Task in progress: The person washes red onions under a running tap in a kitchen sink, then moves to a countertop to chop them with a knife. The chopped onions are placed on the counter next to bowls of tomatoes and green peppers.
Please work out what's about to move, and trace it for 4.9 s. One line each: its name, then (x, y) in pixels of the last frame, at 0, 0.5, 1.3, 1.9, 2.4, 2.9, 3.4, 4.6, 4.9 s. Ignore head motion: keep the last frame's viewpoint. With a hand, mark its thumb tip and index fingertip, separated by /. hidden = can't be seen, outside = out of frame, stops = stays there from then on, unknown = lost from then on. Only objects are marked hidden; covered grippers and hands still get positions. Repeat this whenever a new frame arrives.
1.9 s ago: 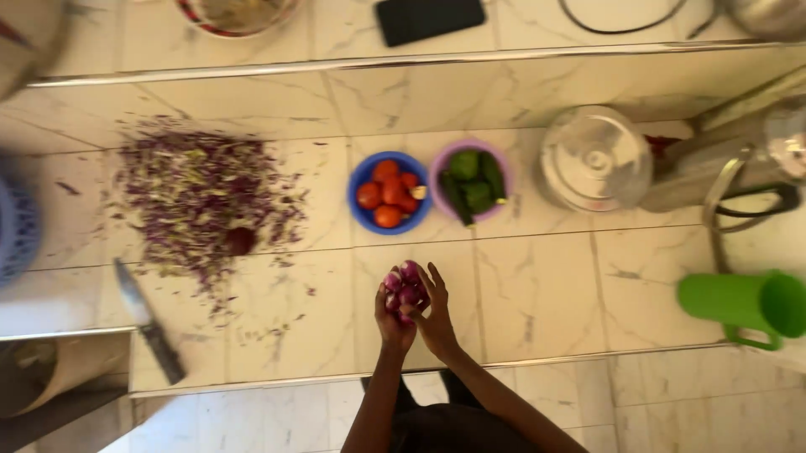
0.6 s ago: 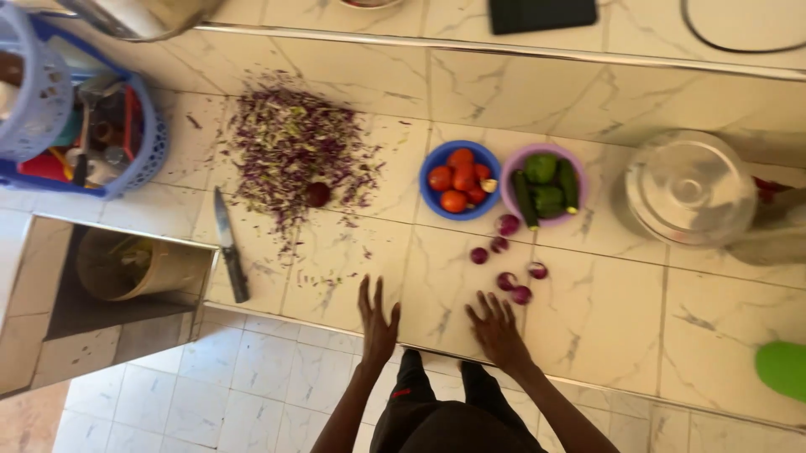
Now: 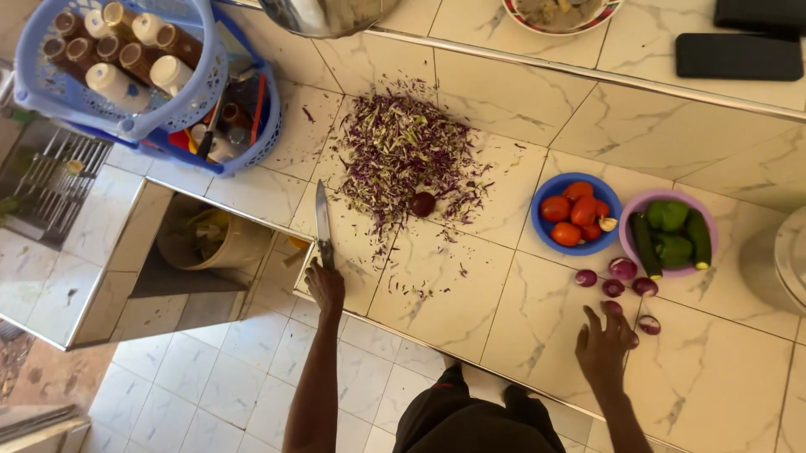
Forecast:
kitchen knife with black handle: (324, 234) (417, 287) (675, 378) (610, 343) (611, 351) (602, 349) (582, 328) (591, 342) (586, 346)
small red onion: (630, 340) (630, 340) (636, 341) (589, 325) (586, 322) (586, 322) (574, 313) (561, 317) (557, 318)
left hand: (331, 272)/(316, 258) (418, 295)/(408, 276) (641, 356)/(634, 327) (589, 332)/(583, 317) (588, 330)/(582, 320) (582, 326)/(584, 318) (569, 319)/(572, 311) (558, 330)/(560, 304) (557, 326)/(559, 314)
right hand: (588, 324)/(587, 306) (455, 305)/(458, 285) (676, 411)/(680, 409) (636, 390)/(629, 357) (624, 398)/(624, 365) (608, 394)/(615, 363) (591, 369)/(597, 340) (607, 392)/(607, 358) (598, 395)/(598, 359)

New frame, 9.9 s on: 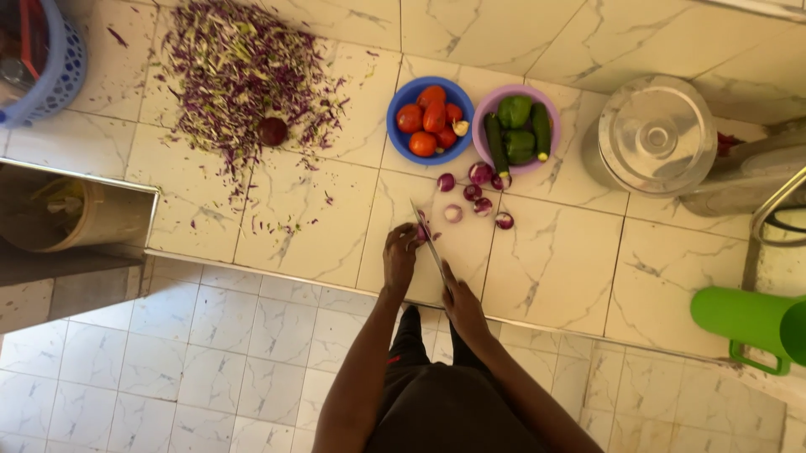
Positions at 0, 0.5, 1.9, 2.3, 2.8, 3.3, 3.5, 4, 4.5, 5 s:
kitchen knife with black handle: (433, 249) (433, 253) (433, 253) (432, 251) (430, 243) (430, 247) (428, 246) (425, 246) (485, 255) (488, 261)
small red onion: (419, 232) (414, 231) (415, 233) (415, 232) (416, 230) (414, 230) (415, 229) (427, 219) stops
left hand: (422, 237)/(417, 227) (421, 234)/(415, 223) (419, 236)/(416, 225) (420, 237)/(417, 225) (417, 236)/(416, 225) (418, 236)/(416, 227) (418, 236)/(416, 227) (408, 235)/(404, 228) (429, 244)/(450, 232) (438, 241)/(452, 238)
right hand: (443, 290)/(444, 259) (445, 295)/(444, 265) (445, 301)/(446, 267) (440, 295)/(442, 264) (438, 287)/(440, 256) (443, 289)/(441, 259) (443, 288)/(440, 258) (446, 287)/(442, 259) (491, 301)/(497, 271) (490, 307)/(501, 277)

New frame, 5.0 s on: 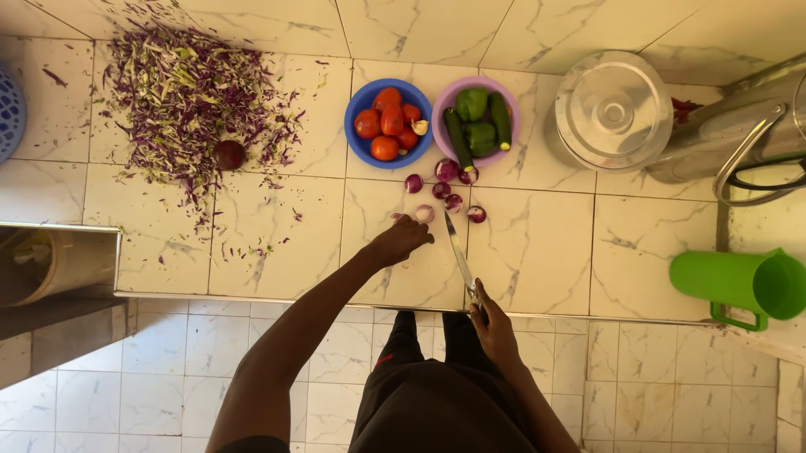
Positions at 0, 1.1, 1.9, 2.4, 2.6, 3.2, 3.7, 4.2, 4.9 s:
kitchen knife with black handle: (462, 260) (459, 262) (447, 261) (425, 252) (414, 249) (399, 234) (405, 244) (405, 244) (396, 236)
small red onion: (401, 219) (399, 227) (397, 229) stops
left hand: (414, 244)/(427, 239) (395, 242)/(408, 220) (399, 243)/(404, 225) (400, 242)/(395, 222) (399, 242)/(392, 223) (397, 239)/(393, 233) (395, 238)/(390, 234) (394, 242)/(384, 228) (392, 239)/(389, 237)
right hand: (469, 307)/(477, 275) (467, 307)/(474, 276) (461, 307)/(464, 277) (442, 295)/(440, 268) (432, 290)/(429, 262) (418, 274)/(413, 246) (423, 285)/(418, 256) (424, 283)/(420, 255) (414, 275)/(408, 247)

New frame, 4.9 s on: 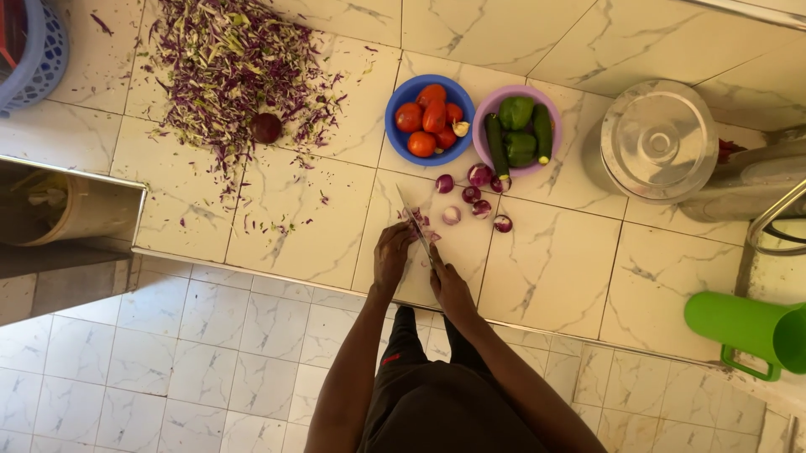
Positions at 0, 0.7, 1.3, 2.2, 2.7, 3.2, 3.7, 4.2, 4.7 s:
kitchen knife with black handle: (422, 234) (426, 249) (426, 248) (423, 248) (434, 247) (469, 274) (528, 293) (452, 271) (430, 261)
small red onion: (445, 184) (445, 184) (445, 184) (445, 184) (445, 184) (445, 184) (451, 180) (398, 244) (401, 238)
left hand: (417, 237)/(414, 234) (414, 237)/(412, 234) (411, 238)/(408, 231) (406, 235)/(408, 233) (403, 227)/(404, 217) (429, 242)/(434, 239) (446, 195)/(460, 172) (410, 248)/(400, 231) (410, 248)/(402, 229)
right hand: (435, 276)/(433, 247) (440, 291)/(438, 261) (441, 290)/(440, 261) (437, 288)/(436, 259) (447, 287)/(446, 257) (496, 310)/(495, 280) (540, 336)/(543, 314) (470, 314)/(471, 294) (442, 302)/(445, 282)

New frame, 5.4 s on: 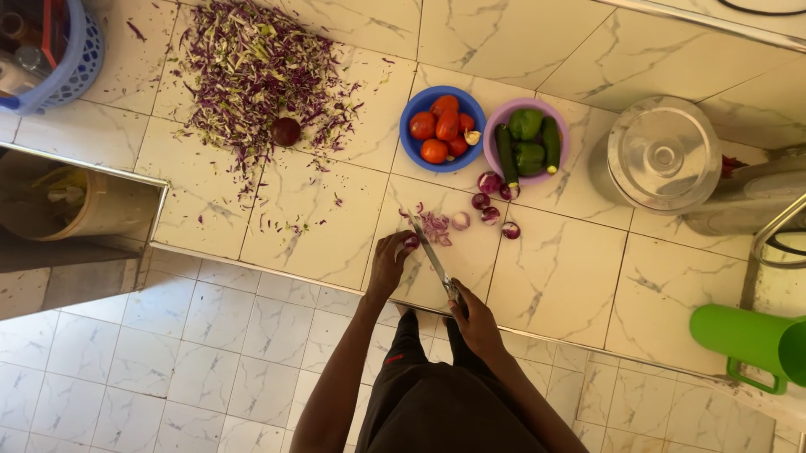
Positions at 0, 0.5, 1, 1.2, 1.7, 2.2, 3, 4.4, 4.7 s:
kitchen knife with black handle: (436, 262) (429, 261) (428, 256) (421, 246) (422, 267) (440, 259) (419, 250) (417, 246) (414, 243)
left hand: (414, 246)/(412, 232) (415, 247)/(407, 231) (413, 241)/(408, 229) (413, 239)/(406, 228) (408, 231)/(399, 222) (416, 239)/(406, 227) (411, 248)/(407, 235) stops
right hand: (449, 304)/(452, 282) (445, 308)/(446, 280) (441, 293)/(442, 268) (435, 284)/(436, 260) (431, 301)/(435, 273) (451, 299)/(455, 272) (429, 293)/(430, 263) stops

